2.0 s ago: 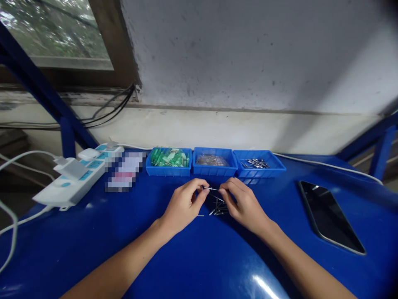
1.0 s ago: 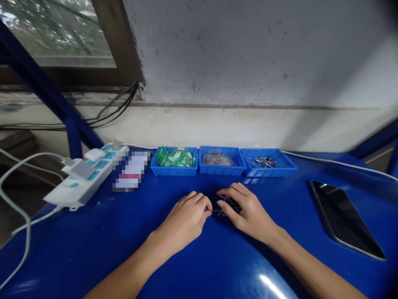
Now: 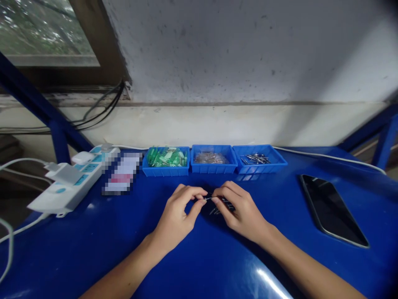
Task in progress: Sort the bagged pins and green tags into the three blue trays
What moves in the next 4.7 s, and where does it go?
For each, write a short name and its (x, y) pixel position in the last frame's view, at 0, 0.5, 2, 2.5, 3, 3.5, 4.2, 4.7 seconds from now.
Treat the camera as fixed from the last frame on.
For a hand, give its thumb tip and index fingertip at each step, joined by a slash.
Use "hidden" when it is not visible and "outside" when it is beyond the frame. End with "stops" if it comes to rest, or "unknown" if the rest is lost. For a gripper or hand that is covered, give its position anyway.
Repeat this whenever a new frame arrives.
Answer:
thin metal pin: (208, 198) (257, 160) hidden hidden hidden hidden hidden hidden
thin metal pin: hidden hidden hidden hidden hidden (206, 204) (210, 202) (243, 177)
left hand: (201, 199)/(205, 196) (217, 216)/(215, 206) (203, 198)/(204, 198) (204, 199)/(206, 202) (201, 193)/(201, 205) (198, 202)/(200, 205) (203, 200)/(203, 192) (217, 220)/(207, 211)
right hand: (216, 199)/(212, 201) (262, 160)/(271, 156) (222, 197)/(218, 196) (232, 180)/(231, 172) (215, 199)/(211, 197) (246, 170)/(247, 164) (217, 202)/(216, 206) (245, 175)/(244, 178)

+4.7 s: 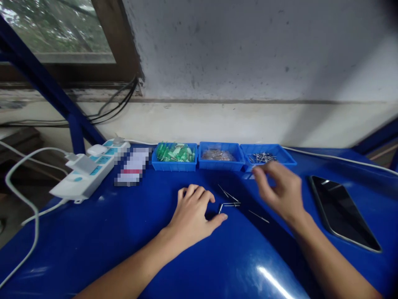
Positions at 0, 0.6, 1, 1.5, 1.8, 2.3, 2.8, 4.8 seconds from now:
thin metal pin: (221, 208) (213, 195) hidden hidden hidden hidden hidden hidden
thin metal pin: hidden hidden hidden (211, 183) (212, 182) (214, 186) (217, 189) hidden
left hand: (223, 213)/(213, 205) (204, 190)/(208, 186) (216, 187)/(222, 184) (203, 183)/(206, 187) (204, 181)/(206, 174) (206, 182)/(210, 174) (214, 185)/(216, 190) (217, 199)/(216, 200)
right hand: (253, 171)/(251, 175) (223, 198)/(217, 198) (249, 177)/(247, 182) (237, 213)/(230, 180) (227, 207)/(221, 192) (222, 190)/(217, 181) (222, 194)/(220, 194) unknown

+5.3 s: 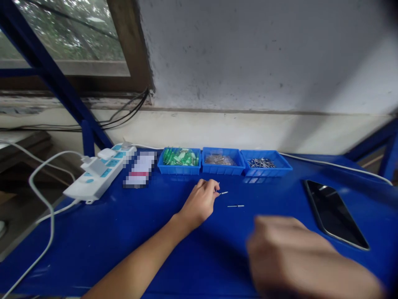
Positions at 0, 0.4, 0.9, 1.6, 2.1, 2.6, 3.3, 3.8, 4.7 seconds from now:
thin metal pin: hidden hidden hidden (219, 193) (221, 190) (222, 187) (252, 170) hidden hidden
thin metal pin: hidden hidden hidden hidden hidden hidden (238, 203) (238, 203) (221, 192)
left hand: (215, 193)/(218, 193) (209, 186)/(216, 185) (217, 186)/(215, 193) (214, 194)/(214, 195) (217, 190)/(220, 191) (215, 186)/(216, 188) (232, 209)/(239, 203) (216, 193)/(221, 192) (216, 188)/(216, 194)
right hand: (240, 260)/(240, 266) (227, 194)/(224, 190) (225, 194)/(223, 193) (228, 191)/(225, 187) (228, 192)/(225, 193) (230, 188)/(228, 194) (252, 170)/(250, 170) (227, 225)/(222, 216) (227, 195)/(228, 196)

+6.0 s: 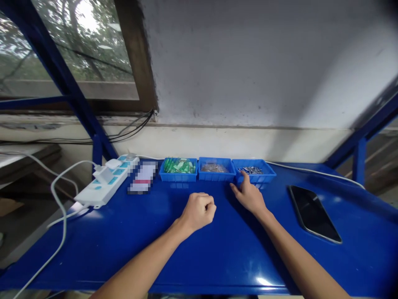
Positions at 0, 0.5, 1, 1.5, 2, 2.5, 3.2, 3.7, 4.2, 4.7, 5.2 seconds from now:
blue plastic tray: (254, 171) (257, 171) (265, 187) (260, 191) (262, 183) (260, 174) (262, 179) (262, 175) (271, 161) (259, 157) (252, 156)
blue plastic tray: (216, 169) (216, 168) (216, 197) (214, 191) (214, 184) (214, 187) (215, 194) (214, 179) (220, 155) (218, 159) (218, 159)
clear bags of pins: (214, 168) (213, 167) (215, 196) (214, 186) (218, 180) (226, 191) (229, 200) (223, 191) stops
pile of metal pins: (251, 170) (255, 174) (259, 192) (254, 196) (254, 193) (251, 189) (244, 200) (246, 204) stops
left hand: (209, 204)/(210, 215) (227, 188)/(228, 172) (209, 201)/(207, 198) (203, 181)/(202, 183) (207, 181)/(204, 179) (217, 203)/(194, 182) (208, 220)/(199, 195) (204, 203)/(196, 178) (215, 151)/(200, 140) (220, 172)/(226, 165) (218, 170)/(226, 168)
right hand: (233, 183)/(242, 172) (253, 179)/(255, 192) (275, 198)/(282, 201) (279, 202)/(275, 203) (278, 197)/(280, 196) (266, 201)/(269, 189) (264, 209)/(287, 195) (270, 205)/(286, 187) (284, 164)/(288, 170) (271, 160)/(272, 160) (265, 159)/(266, 159)

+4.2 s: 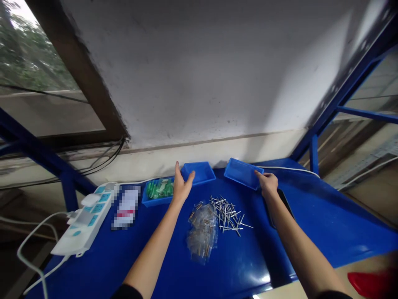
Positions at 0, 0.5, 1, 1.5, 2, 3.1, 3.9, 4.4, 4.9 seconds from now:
blue plastic tray: (243, 174) (234, 171) (228, 173) stops
blue plastic tray: (159, 192) (159, 192) (159, 192) (159, 192) (165, 192) (227, 220) (209, 215) (222, 206) (214, 224)
bagged green tags: (160, 189) (160, 189) (160, 189) (160, 189) (164, 190) (214, 214) (195, 233) (205, 223) (216, 221)
left hand: (193, 172)/(179, 162) (202, 189)/(207, 180) (200, 188)/(207, 183) (196, 188)/(200, 174) (159, 204)/(166, 179) (210, 203)/(218, 196) (192, 204)/(195, 196) (201, 212)/(203, 203) (195, 203)/(194, 192)
right hand: (257, 170)/(261, 174) (247, 165)/(248, 165) (241, 166)/(243, 165) (240, 166)/(240, 165) (243, 164)/(243, 165) (230, 238)/(236, 205) (233, 227)/(199, 205) (247, 227)/(225, 195) (226, 244)/(240, 202)

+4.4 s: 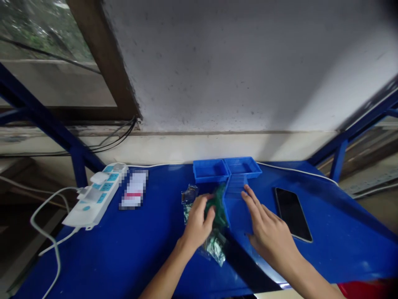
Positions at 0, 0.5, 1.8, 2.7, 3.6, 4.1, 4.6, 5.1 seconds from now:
blue plastic tray: (236, 203) (226, 221) (176, 222) (163, 216) (172, 171) (172, 172) (168, 179) (167, 185)
bagged green tags: (215, 218) (224, 219) stops
left hand: (212, 207)/(215, 197) (207, 196)/(205, 185) (150, 213)/(146, 202) (141, 201)/(138, 189) (192, 176)/(187, 161) (194, 180)/(193, 166) (188, 184)/(189, 171) (156, 251)/(167, 240)
right hand: (260, 229)/(243, 193) (240, 245)/(258, 203) (196, 242)/(194, 209) (175, 231)/(180, 201) (220, 179)/(224, 162) (216, 179)/(221, 164) (223, 184)/(226, 169) (276, 232)/(284, 217)

